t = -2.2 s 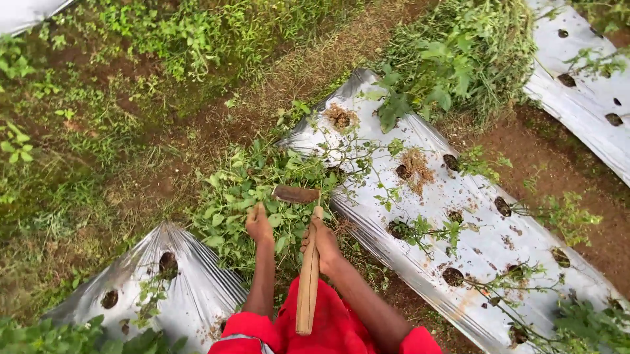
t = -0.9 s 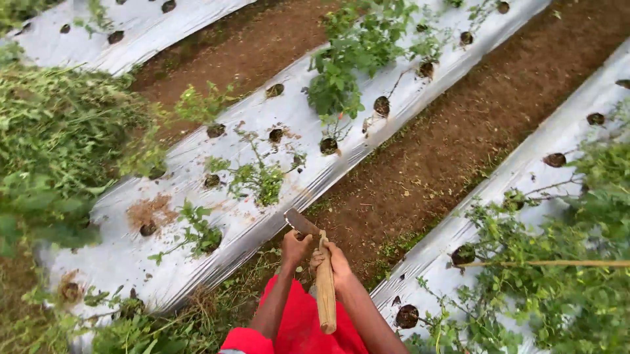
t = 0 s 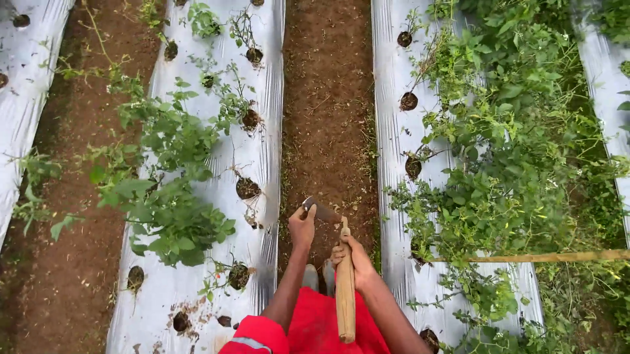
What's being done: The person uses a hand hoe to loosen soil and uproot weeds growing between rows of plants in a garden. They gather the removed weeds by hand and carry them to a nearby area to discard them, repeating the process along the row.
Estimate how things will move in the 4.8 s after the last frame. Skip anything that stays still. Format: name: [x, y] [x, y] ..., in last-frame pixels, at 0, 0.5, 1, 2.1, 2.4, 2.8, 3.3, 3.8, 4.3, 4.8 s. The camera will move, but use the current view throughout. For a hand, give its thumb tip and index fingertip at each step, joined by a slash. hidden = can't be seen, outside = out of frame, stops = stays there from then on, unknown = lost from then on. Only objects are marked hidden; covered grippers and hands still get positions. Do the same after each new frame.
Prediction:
hand hoe with wooden handle: [345, 254] [364, 96] outside outside outside outside outside outside outside outside
left hand: [313, 205]/[311, 205] [327, 69]/[321, 73] [294, 44]/[293, 43] outside outside outside outside outside outside outside
right hand: [340, 237]/[337, 244] [359, 90]/[356, 97] outside/[368, 0] outside outside outside outside outside outside outside

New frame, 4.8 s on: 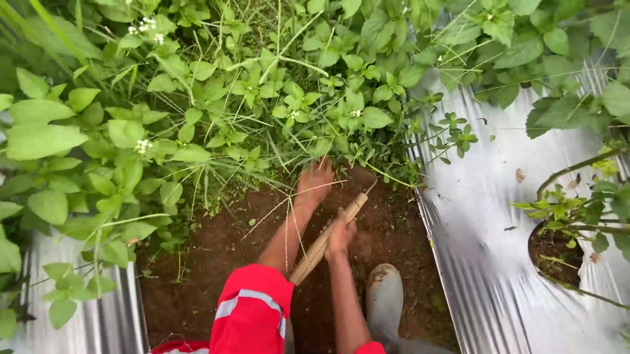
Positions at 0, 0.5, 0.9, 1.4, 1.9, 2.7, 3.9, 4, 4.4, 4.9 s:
hand hoe with wooden handle: [340, 222] [353, 211] [357, 215] [356, 212] [363, 220] [313, 220] [320, 220] [331, 215] [314, 219] [312, 223]
left hand: [331, 176]/[330, 163] [306, 175]/[308, 178] [303, 173]/[304, 185] [300, 177]/[294, 177] [338, 184]/[327, 168] [289, 193]/[287, 190] [283, 180]/[277, 181] [284, 182]/[280, 180] [278, 189]/[278, 188] [268, 197]/[266, 198]
right hand: [342, 211]/[339, 215] [351, 211]/[351, 210] [354, 207]/[352, 210] [353, 205]/[355, 207] [361, 217]/[361, 219] [307, 217]/[306, 220] [314, 213]/[312, 215] [325, 209]/[326, 209] [308, 215]/[308, 218] [308, 213]/[306, 216]

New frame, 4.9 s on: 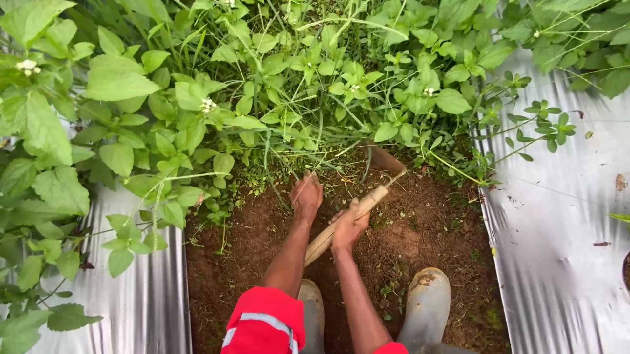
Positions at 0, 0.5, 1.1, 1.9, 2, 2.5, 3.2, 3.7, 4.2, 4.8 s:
hand hoe with wooden handle: [359, 209] [336, 206] [320, 205] [288, 214] [303, 208] [300, 213] [307, 210] [314, 196] [306, 201] [291, 212]
left hand: [315, 179]/[312, 180] [293, 173]/[282, 161] [282, 173]/[273, 172] [274, 166]/[268, 161] [272, 162]/[266, 156] [262, 185]/[253, 179] [257, 205]/[252, 199] [253, 200]/[257, 184] [260, 183]/[252, 173] [269, 181]/[267, 180]
right hand: [356, 199]/[353, 202] [331, 200]/[331, 204] [313, 202]/[312, 201] [283, 210]/[288, 214] [288, 209]/[295, 212] [289, 213]/[291, 217] [297, 204]/[299, 207] [311, 192]/[322, 196] [298, 193]/[298, 195] [282, 211]/[288, 212]

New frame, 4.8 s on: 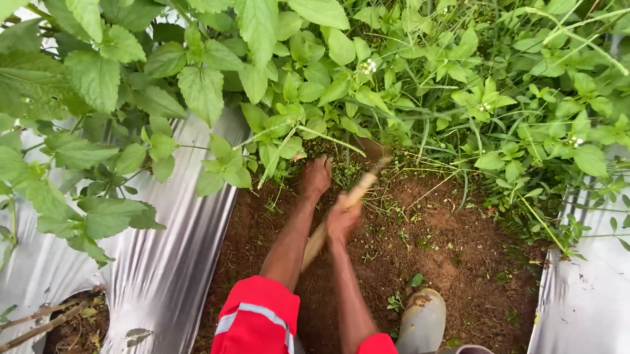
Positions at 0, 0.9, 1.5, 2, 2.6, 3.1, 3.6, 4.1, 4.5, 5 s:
hand hoe with wooden handle: [349, 199] [346, 204] [321, 223] [328, 207] [332, 217] [317, 207] [335, 197] [349, 203] [347, 206] [342, 224]
small clump of weeds: [343, 173] [342, 174] [323, 186] [317, 186] [311, 184] [311, 184] [311, 184] [311, 184] [314, 187] [323, 193]
long leafy weed stem: hidden hidden [273, 138] [273, 138] [275, 144] [254, 246] stops
left hand: [331, 159]/[326, 156] [328, 162]/[321, 162] [310, 172]/[303, 170] [308, 185]/[301, 188] [296, 174]/[299, 147] [286, 189]/[280, 178] [287, 190]/[288, 192] [289, 202]/[289, 199] [301, 210]/[291, 206] [309, 186]/[289, 176]
right hand: [343, 194]/[346, 196] [339, 204]/[340, 205] [308, 223]/[308, 227] [323, 207]/[325, 208] [327, 216]/[325, 220] [310, 206]/[311, 207] [327, 190]/[328, 192] [341, 197]/[337, 198] [341, 201]/[339, 205] [334, 227]/[334, 226]

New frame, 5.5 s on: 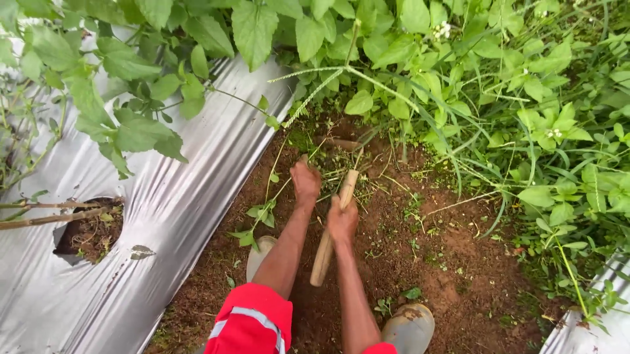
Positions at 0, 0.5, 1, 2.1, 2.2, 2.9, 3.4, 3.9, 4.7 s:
hand hoe with wooden handle: [342, 202] [348, 198] [355, 197] [330, 223] [339, 217] [330, 179] [321, 180] [318, 180] [344, 217]
small clump of weeds: [333, 173] [329, 169] [333, 175] [334, 183] [329, 185] [299, 168] [297, 167] [292, 169] [266, 221]
left hand: [312, 168]/[307, 157] [312, 165]/[304, 158] [311, 169]/[304, 167] [322, 161]/[320, 144] [321, 170]/[312, 145] [280, 159]/[276, 150] [289, 151]/[287, 152] [287, 159]/[284, 157] [247, 203]/[265, 170]
right hand: [335, 199]/[336, 199] [342, 196]/[341, 194] [348, 192]/[350, 191] [322, 216]/[335, 222] [335, 211]/[338, 212] [324, 176]/[322, 181] [312, 182]/[319, 185] [313, 182]/[317, 183] [336, 217]/[348, 220]

